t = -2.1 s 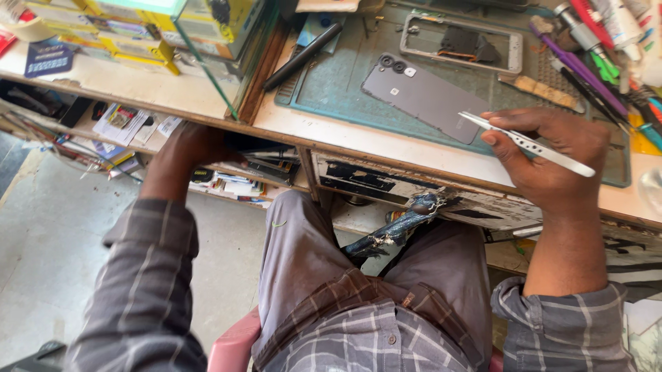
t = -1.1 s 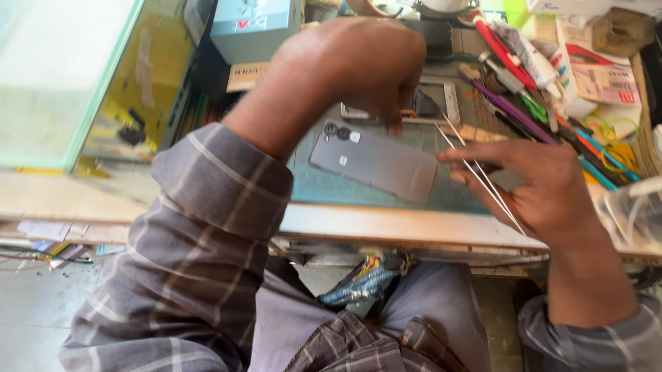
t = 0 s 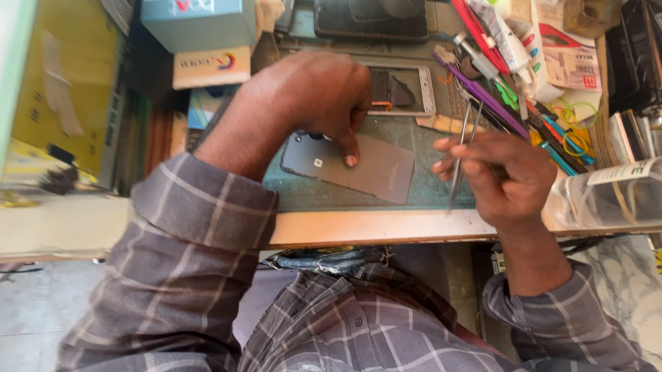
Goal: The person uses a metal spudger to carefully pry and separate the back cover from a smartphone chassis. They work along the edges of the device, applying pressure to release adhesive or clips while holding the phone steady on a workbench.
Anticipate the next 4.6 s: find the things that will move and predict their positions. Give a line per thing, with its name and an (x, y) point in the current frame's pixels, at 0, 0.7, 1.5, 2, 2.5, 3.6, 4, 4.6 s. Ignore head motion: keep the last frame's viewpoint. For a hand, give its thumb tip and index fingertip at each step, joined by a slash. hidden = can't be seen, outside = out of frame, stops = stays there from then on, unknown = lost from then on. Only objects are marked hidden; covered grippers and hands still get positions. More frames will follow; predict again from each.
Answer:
metal tweezers: (461, 153) (482, 181) (450, 203) (439, 208) (438, 211) (437, 218) (439, 218) (453, 204)
left hand: (346, 162)/(342, 131) (342, 171)/(327, 142) (344, 175)/(330, 149) (342, 178)/(327, 155) (344, 178)/(333, 148) (344, 179)/(339, 144) (344, 179)/(337, 147) (345, 176)/(336, 150)
right hand: (462, 158)/(456, 144) (494, 154)/(478, 137) (409, 202)/(408, 184) (404, 214)/(406, 199) (400, 213)/(405, 204) (399, 216)/(405, 208) (399, 215)/(407, 207) (411, 198)/(420, 182)

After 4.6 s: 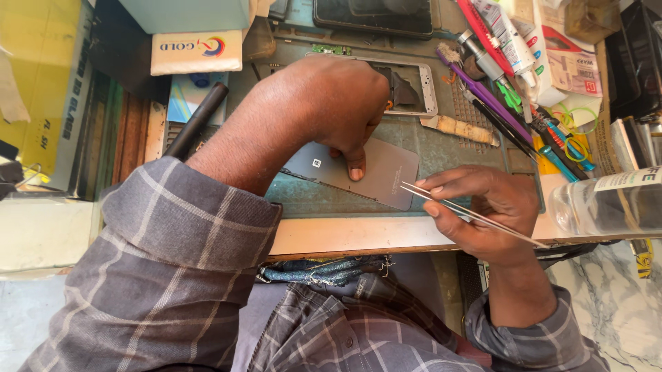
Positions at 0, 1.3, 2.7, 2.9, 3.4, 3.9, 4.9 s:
metal tweezers: (473, 215) (447, 218) (448, 212) (449, 214) (451, 215) stops
grey phone back cover: (352, 169) (351, 155) stops
left hand: (351, 176)/(343, 147) (286, 135)/(270, 112) (294, 132)/(281, 112) (294, 133)/(283, 107) (293, 129)/(282, 104) stops
right hand: (426, 206)/(437, 189) (402, 209)/(411, 204) (402, 207)/(414, 199) (402, 210)/(413, 201) (405, 207)/(408, 196) (402, 209)/(409, 198) (402, 211)/(411, 201)

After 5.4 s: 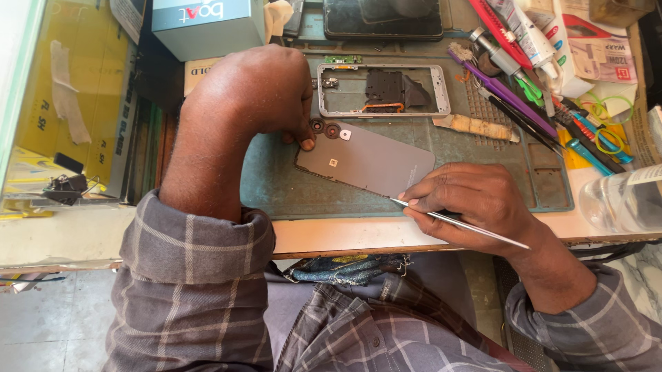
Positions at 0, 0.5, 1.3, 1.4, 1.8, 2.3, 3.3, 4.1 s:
metal tweezers: (460, 223) (457, 224) (454, 223) (450, 224) (458, 222) (433, 205) (449, 205) (468, 174)
left hand: (303, 143)/(295, 116) (303, 145)/(296, 115) (304, 146)/(297, 118) (304, 145)/(297, 113) (302, 147)/(295, 118) (303, 147)/(293, 123) (332, 153)/(315, 128) (349, 174)/(337, 153)
right hand: (410, 213)/(416, 203) (409, 212)/(414, 203) (406, 211)/(413, 202) (403, 213)/(410, 203) (411, 214)/(420, 204) (398, 207)/(395, 195) (402, 196)/(401, 174) (468, 152)/(446, 144)

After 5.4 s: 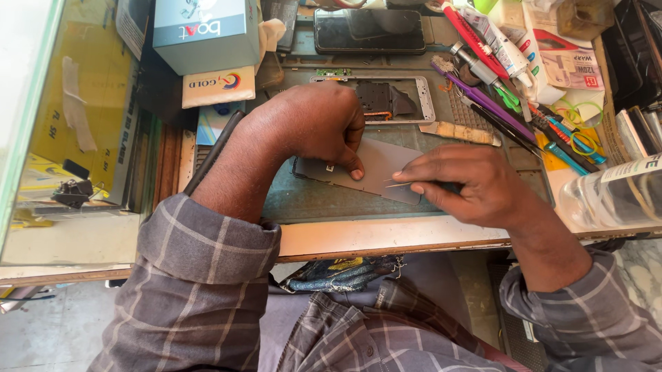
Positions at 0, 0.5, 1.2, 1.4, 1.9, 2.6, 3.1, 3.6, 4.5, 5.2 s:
metal tweezers: (445, 186) (424, 191) (422, 190) (424, 190) (422, 190) (424, 191) (427, 190) (420, 192) (421, 194) (425, 195)
right hand: (417, 189)/(405, 177) (415, 200)/(402, 191) (415, 201)/(400, 192) (417, 205)/(398, 194) (415, 199)/(398, 191) (416, 197)/(402, 190) (414, 191)/(399, 181) (407, 201)/(394, 192) (407, 204)/(393, 195) (396, 197)/(387, 187)

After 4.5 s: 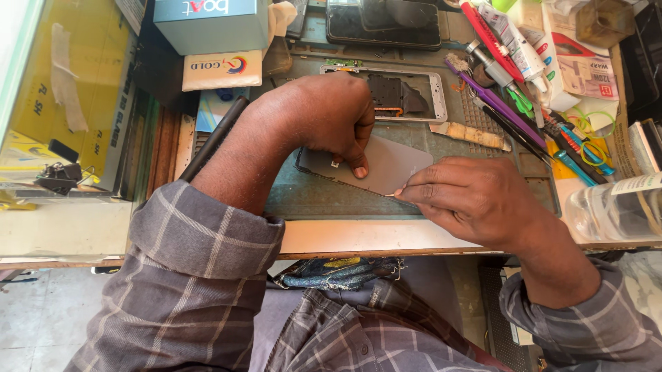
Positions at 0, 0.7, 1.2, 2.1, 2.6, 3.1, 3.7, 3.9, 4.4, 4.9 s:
metal tweezers: (432, 195) (437, 196) (438, 177) (441, 192) (421, 167) (444, 182) (478, 183) (480, 185) (466, 201) (480, 194)
grey phone back cover: (366, 166) (366, 166) (363, 169) (368, 164) (367, 170) (367, 170) (367, 170) (367, 170) (372, 162) (384, 163)
left hand: (354, 177)/(346, 156) (354, 174)/(348, 155) (384, 172)/(380, 161) (331, 159)/(317, 138) (391, 165)/(387, 148) (392, 143)/(377, 140) (388, 146)/(369, 153) (384, 134)/(356, 141) (310, 141)/(299, 131) (322, 139)/(322, 123)
right hand: (416, 205)/(403, 195) (405, 196)/(397, 185) (405, 174)/(407, 162) (417, 188)/(410, 183) (422, 177)/(410, 146) (445, 172)/(425, 155) (450, 185)/(453, 168) (445, 188)/(456, 166) (422, 205)/(423, 190) (438, 197)/(433, 184)

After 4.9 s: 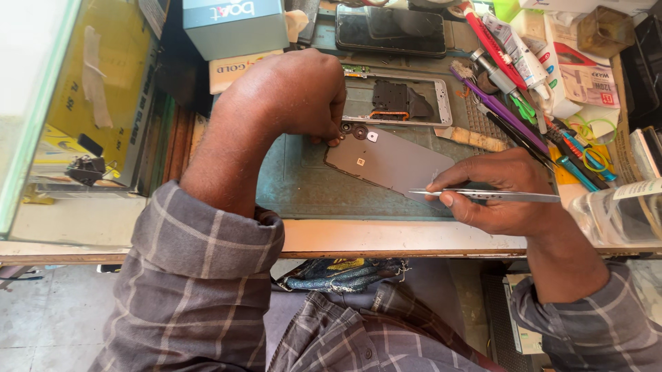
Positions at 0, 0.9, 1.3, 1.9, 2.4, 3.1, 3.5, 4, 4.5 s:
metal tweezers: (484, 195) (478, 201) (485, 202) (481, 198) (475, 205) (475, 206) (480, 204) (474, 205) (475, 207)
grey phone back cover: (391, 163) (387, 161) (395, 160) (403, 154) stops
left hand: (330, 140)/(331, 125) (355, 168)/(352, 144) (361, 168)/(357, 144) stops
right hand: (443, 197)/(438, 185) (430, 205)/(434, 195) (436, 206)/(440, 196) (439, 205)/(447, 192) (435, 208)/(438, 198) (433, 209)/(438, 200) (434, 205)/(442, 195) (433, 208)/(437, 199) (431, 208)/(435, 199)

